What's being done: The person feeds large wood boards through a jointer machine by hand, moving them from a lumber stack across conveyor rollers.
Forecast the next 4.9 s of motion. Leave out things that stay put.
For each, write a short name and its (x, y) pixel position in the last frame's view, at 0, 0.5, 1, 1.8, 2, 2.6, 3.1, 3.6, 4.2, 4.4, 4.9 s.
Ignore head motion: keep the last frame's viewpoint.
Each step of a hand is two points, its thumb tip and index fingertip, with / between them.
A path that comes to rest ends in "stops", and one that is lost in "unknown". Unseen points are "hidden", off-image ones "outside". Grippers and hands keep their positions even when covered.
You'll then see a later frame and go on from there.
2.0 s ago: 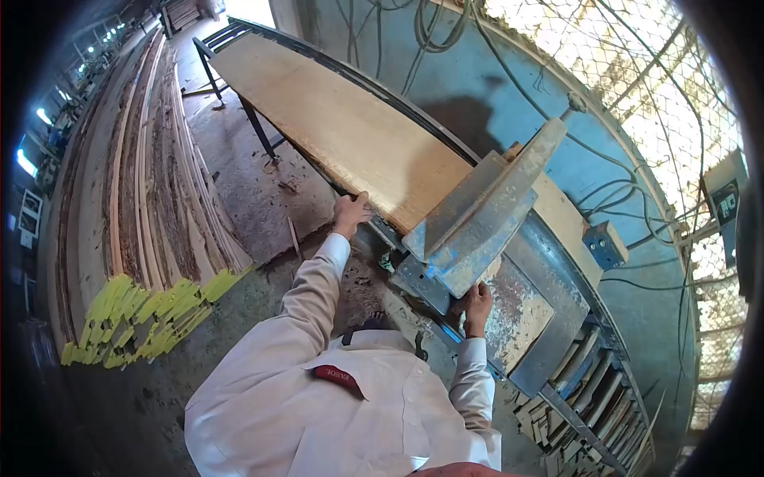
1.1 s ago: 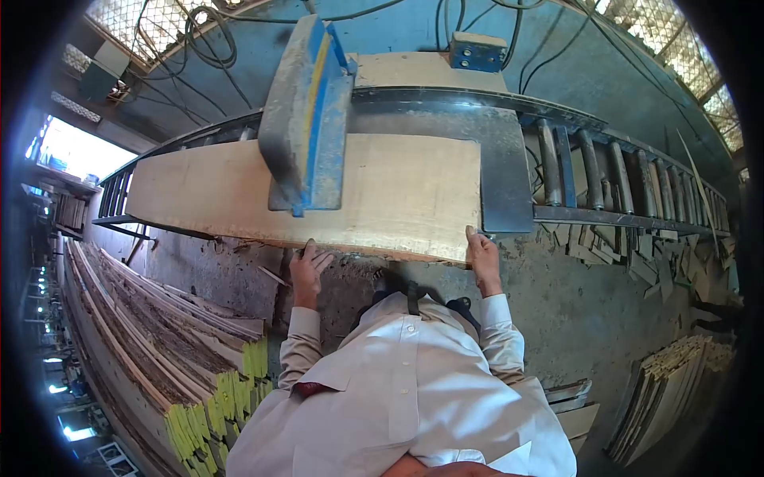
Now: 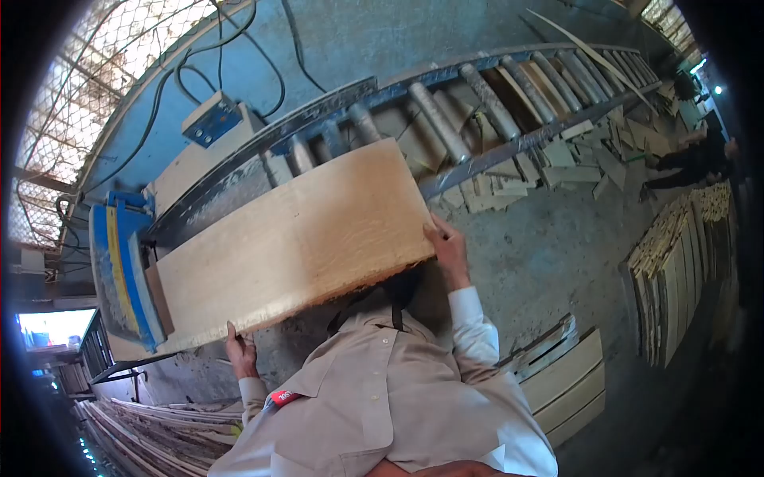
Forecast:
wide pale wooden board: (275, 253) (337, 168) (339, 171) (308, 183) (341, 163) (425, 117) (439, 110) (467, 103) (463, 98) (459, 101) (459, 105)
left hand: (227, 322)/(232, 317) (282, 264)/(288, 260) (314, 237)/(321, 231) (339, 211)/(354, 216) (342, 205)/(357, 209) (358, 200)/(370, 205) (377, 191)/(389, 200) (382, 187)/(394, 204) (385, 184)/(400, 199) (383, 187)/(390, 200) (389, 183)/(386, 202)
right hand: (426, 228)/(430, 216) (491, 146)/(491, 141) (510, 117)/(505, 117) (519, 106)/(515, 111) (517, 113)/(512, 114) (532, 103)/(526, 104) (538, 100)/(533, 100) (552, 108)/(552, 102) (548, 112)/(547, 105) (548, 112)/(547, 104) (546, 113)/(549, 111)

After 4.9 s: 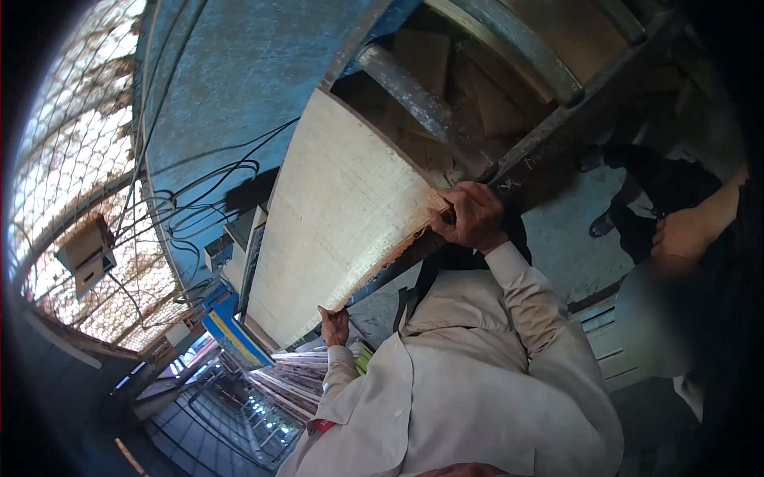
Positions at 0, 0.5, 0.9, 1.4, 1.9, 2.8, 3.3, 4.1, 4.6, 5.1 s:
wide pale wooden board: (328, 221) (329, 206) (324, 211) (330, 210) (332, 213) (314, 237) (297, 279) (296, 298) (287, 296) (277, 319)
left hand: (317, 307)/(331, 302) (317, 305)/(329, 299) (317, 308)/(329, 302) (318, 308)/(330, 302) (315, 308)/(328, 301) (315, 308)/(331, 311) (319, 311)/(331, 306) (316, 316)/(335, 318) (313, 326)/(329, 327) (286, 347)/(289, 348)
right hand: (434, 210)/(446, 193) (438, 207)/(447, 191) (435, 203)/(438, 181) (434, 205)/(442, 188) (436, 210)/(446, 197) (428, 213)/(429, 186) (429, 213)/(424, 188) (413, 191)/(439, 159) (415, 183)/(442, 152) (382, 241)/(409, 219)

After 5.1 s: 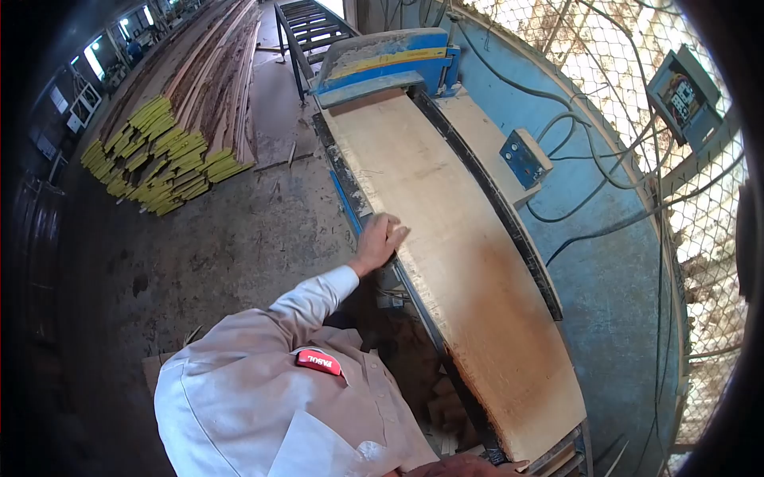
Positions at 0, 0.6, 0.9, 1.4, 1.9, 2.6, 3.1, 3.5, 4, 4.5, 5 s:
wide pale wooden board: (454, 244) (419, 193) (417, 177) (427, 184) (446, 226) (461, 251) (456, 241) (449, 224) (442, 216) (447, 214) (452, 220)
left hand: (404, 232)/(394, 226) (383, 177)/(380, 168) (385, 170)/(382, 162) (390, 168)/(390, 160) (395, 174)/(397, 164) (395, 173)/(397, 167) (413, 223)/(411, 204) (421, 234)/(417, 209) (401, 209)/(398, 186) (375, 146)/(374, 132) (385, 169)/(373, 153)
right hand: (530, 461)/(532, 471) (461, 341)/(464, 369) (468, 334)/(462, 378) (471, 333)/(468, 372) (467, 339)/(470, 381) (460, 367)/(461, 393) (520, 453)/(515, 456) (542, 446)/(534, 459) (523, 440)/(515, 451) (512, 380)/(503, 395) (507, 378)/(499, 391)

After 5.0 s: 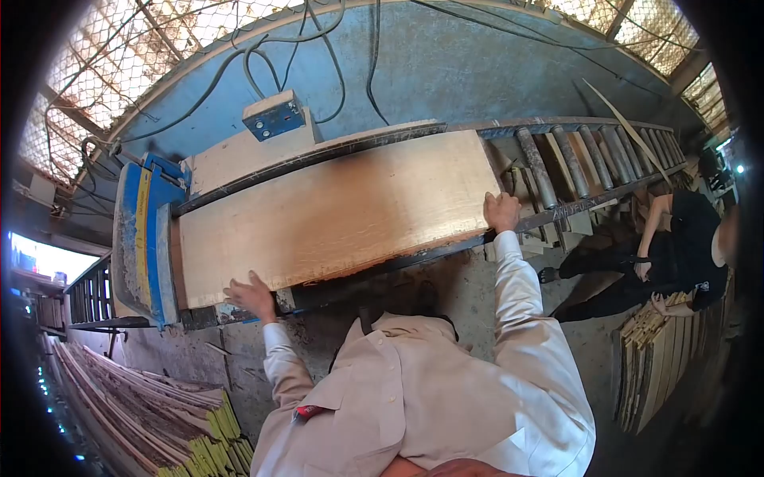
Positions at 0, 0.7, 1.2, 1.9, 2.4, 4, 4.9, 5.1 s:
wide pale wooden board: (316, 217) (313, 219) (286, 234) (317, 218) (318, 217) (286, 240) (339, 215) (339, 216)
left hand: (249, 273)/(231, 280) (227, 273)/(210, 282) (249, 287)/(248, 298) (239, 285)/(247, 290) (242, 284)/(249, 294) (248, 288)/(250, 290) (255, 280)/(266, 288) (255, 280)/(266, 287)
right hand: (490, 193)/(500, 203) (463, 205)/(473, 204) (459, 209)/(463, 206) (454, 212)/(461, 211) (462, 207)/(468, 215) (460, 209)/(465, 204) (459, 211)/(467, 209) (458, 212)/(467, 211)

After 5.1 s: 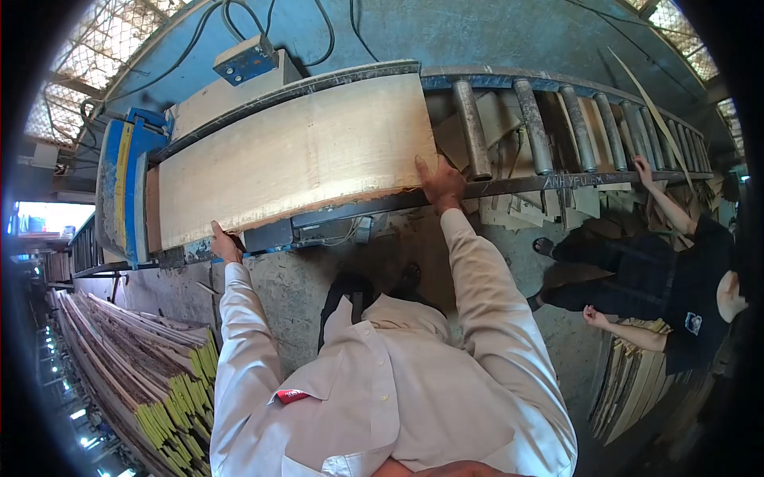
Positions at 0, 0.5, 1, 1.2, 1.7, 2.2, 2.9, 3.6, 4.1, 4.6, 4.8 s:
wide pale wooden board: (286, 159) (278, 164) (273, 168) (271, 168) (270, 165) (269, 162) (277, 165) (283, 162) (272, 158) (273, 154) (276, 152)
right hand: (418, 160)/(433, 161) (417, 160)/(435, 152) (415, 159)/(445, 143) (416, 159)/(444, 143) (417, 159)/(440, 147) (418, 159)/(438, 150) (418, 158)/(437, 150) (421, 158)/(438, 151) (416, 158)/(439, 152) (422, 146)/(437, 160) (419, 143)/(442, 160)

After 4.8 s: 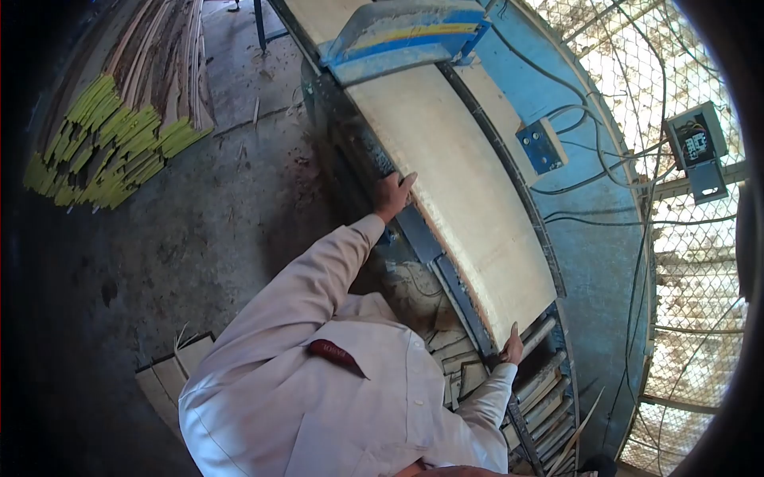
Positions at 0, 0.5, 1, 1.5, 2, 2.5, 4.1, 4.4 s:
wide pale wooden board: (463, 191) (460, 199) (479, 279) (500, 323) (509, 339) (510, 325) stops
left hand: (416, 176)/(403, 189) (410, 177)/(401, 183) (466, 289)/(461, 293) (480, 347)/(476, 352) (469, 354)/(467, 347) (292, 274)/(289, 265) (240, 137)/(242, 144) (267, 79)/(274, 77)
right hand: (517, 322)/(512, 342) (508, 343)/(504, 360) (530, 399)/(519, 409) (535, 418)/(534, 417) (497, 380)/(501, 394) (419, 360)/(418, 358) (327, 212)/(330, 215) (339, 225)/(342, 230)

